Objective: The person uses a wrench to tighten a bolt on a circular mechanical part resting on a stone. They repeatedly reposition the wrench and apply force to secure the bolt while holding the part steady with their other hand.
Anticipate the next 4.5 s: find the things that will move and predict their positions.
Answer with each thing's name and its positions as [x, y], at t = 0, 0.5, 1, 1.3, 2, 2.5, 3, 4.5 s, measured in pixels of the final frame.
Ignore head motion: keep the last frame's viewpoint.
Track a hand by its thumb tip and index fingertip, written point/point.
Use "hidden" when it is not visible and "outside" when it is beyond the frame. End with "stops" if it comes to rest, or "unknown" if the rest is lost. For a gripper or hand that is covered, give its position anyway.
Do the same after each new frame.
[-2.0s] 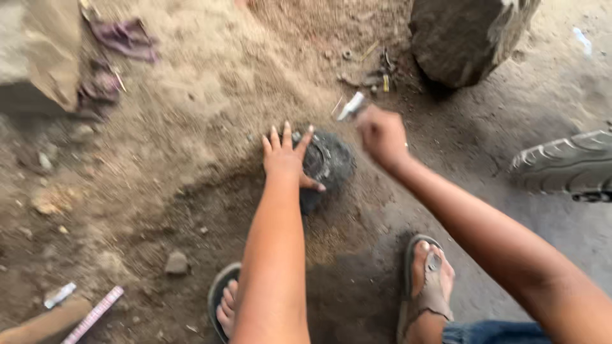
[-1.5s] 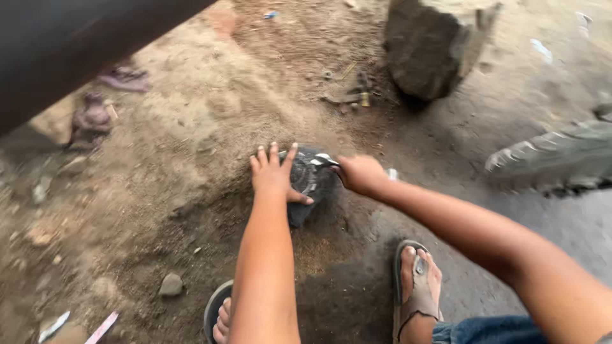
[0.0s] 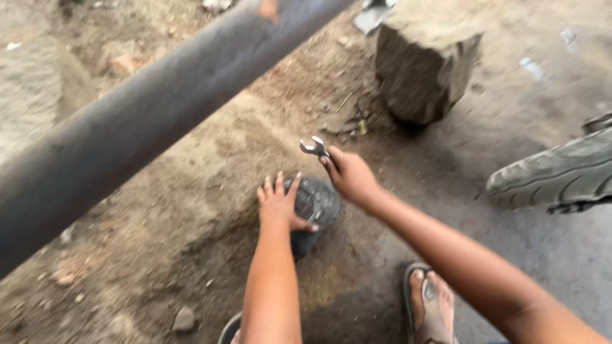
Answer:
silver open-ended wrench: [342, 172] [355, 192] [355, 198] [352, 198] [351, 167] [353, 210] [353, 207] [356, 184]
dark metal ring: [300, 204] [302, 202] [302, 200] [302, 193] [307, 192] [307, 197] [305, 196] [305, 204]
right hand: [327, 165]/[334, 167] [333, 185]/[335, 186] [329, 192]/[338, 195] [333, 186]/[339, 188] [334, 173]/[340, 177] [331, 204]/[338, 199] [333, 198]/[343, 201] [335, 191]/[331, 184]

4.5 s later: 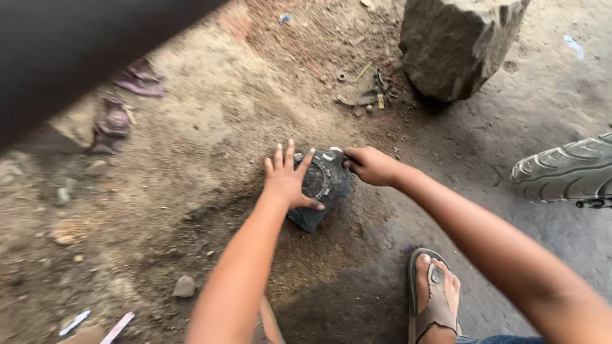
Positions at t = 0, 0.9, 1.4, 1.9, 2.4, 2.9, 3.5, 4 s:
silver open-ended wrench: [365, 162] [372, 164] [370, 159] [372, 167] [371, 169] [383, 171] [373, 178] [364, 181]
left hand: [320, 213]/[311, 150] [322, 210]/[324, 159] [322, 210]/[322, 150] stops
right hand: [343, 168]/[338, 161] [340, 171]/[344, 166] [333, 167]/[343, 169] [337, 173]/[348, 173] [336, 165]/[343, 162] [351, 160]/[354, 161] [331, 171]/[346, 173] [324, 174]/[336, 176]

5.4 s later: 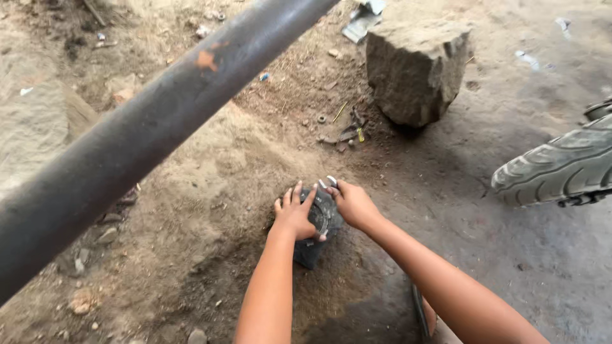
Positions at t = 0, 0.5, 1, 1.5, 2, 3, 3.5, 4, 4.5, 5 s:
silver open-ended wrench: [354, 203] [353, 219] [359, 203] [349, 199] [355, 211] [353, 212] [344, 205] [359, 198] [363, 201] [362, 195]
dark metal ring: [309, 219] [301, 212] [306, 212] [300, 210] [302, 214] [303, 209] [303, 210] [306, 204] [305, 212] [300, 213]
left hand: [320, 239]/[313, 182] [321, 227]/[299, 179] [322, 224]/[302, 179] [324, 224]/[302, 180] [324, 224]/[305, 179] [322, 221]/[302, 178] [318, 221]/[303, 178] [323, 219]/[299, 175] [323, 226]/[301, 181] [323, 227]/[301, 183]
right hand: [328, 191]/[333, 191] [324, 198]/[328, 200] [326, 190]/[333, 191] [321, 189]/[328, 192] [320, 187]/[331, 191] [321, 200]/[330, 203] [319, 197]/[330, 199] [335, 179]/[340, 184] [331, 197]/[337, 196] [328, 201]/[337, 196]

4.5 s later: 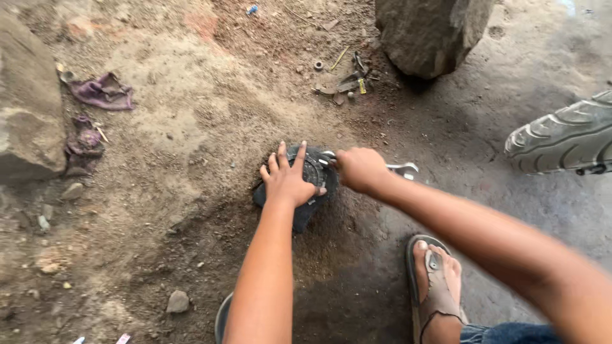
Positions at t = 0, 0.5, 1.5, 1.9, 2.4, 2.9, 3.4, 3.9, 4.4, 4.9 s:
silver open-ended wrench: [369, 165] [368, 158] [348, 154] [361, 171] [358, 166] [349, 135] [357, 158] [366, 166] [357, 154] [356, 157]
right hand: [334, 160]/[341, 158] [331, 164]/[341, 159] [314, 150]/[324, 149] [326, 161]/[328, 154] [326, 153]/[334, 152] [328, 136]/[333, 141] [331, 149]/[331, 138] [327, 163]/[342, 164] [324, 159]/[336, 159] [321, 151]/[330, 151]

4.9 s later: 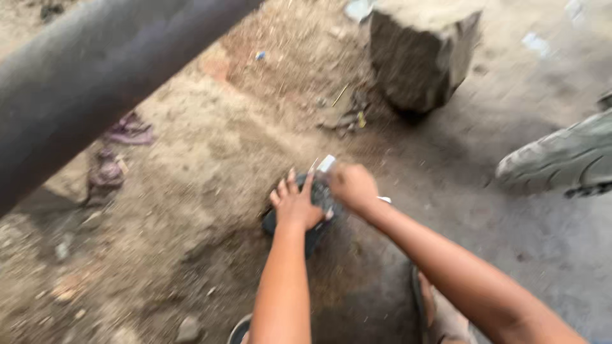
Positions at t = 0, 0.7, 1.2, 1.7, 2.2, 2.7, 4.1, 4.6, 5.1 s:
silver open-ended wrench: [356, 183] [355, 207] [367, 207] [373, 220] [361, 227] [360, 216] [363, 196] [360, 192] [366, 169]
dark metal ring: [311, 202] [300, 212] [313, 218] [325, 219] [321, 233] [324, 224] [298, 200] [295, 194] [293, 196]
left hand: [329, 213]/[307, 169] [322, 219]/[302, 171] [311, 204]/[288, 207] [295, 203]/[303, 204] [296, 219]/[299, 214] [300, 211]/[304, 207] [324, 217]/[271, 176] [316, 216]/[277, 167] [314, 223]/[287, 168]
right hand: [323, 177]/[331, 178] [330, 201]/[339, 200] [349, 179]/[348, 194] [358, 184]/[354, 191] [335, 211]/[342, 214] [335, 198]/[339, 202] [348, 180]/[345, 180] [338, 189]/[340, 186] [330, 168]/[334, 166]

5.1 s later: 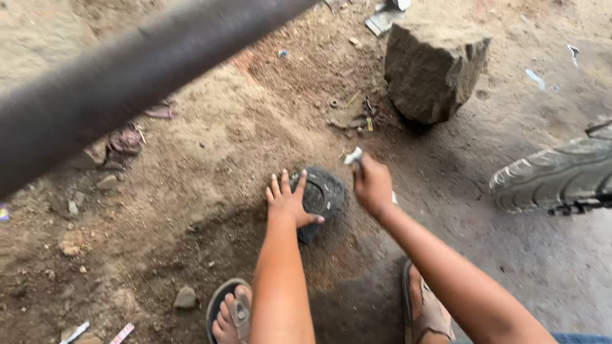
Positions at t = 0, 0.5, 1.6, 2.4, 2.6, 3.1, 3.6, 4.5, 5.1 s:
silver open-ended wrench: [375, 178] [370, 195] [365, 161] [366, 181] [364, 176] [366, 200] [358, 213] [373, 192] [386, 193]
right hand: [343, 174]/[346, 172] [339, 197]/[348, 199] [341, 157]/[339, 164] [338, 180]/[341, 182] [338, 169]/[343, 180] [336, 189]/[343, 189] [338, 203]/[347, 205] [351, 189]/[360, 187] [472, 80]/[461, 81]

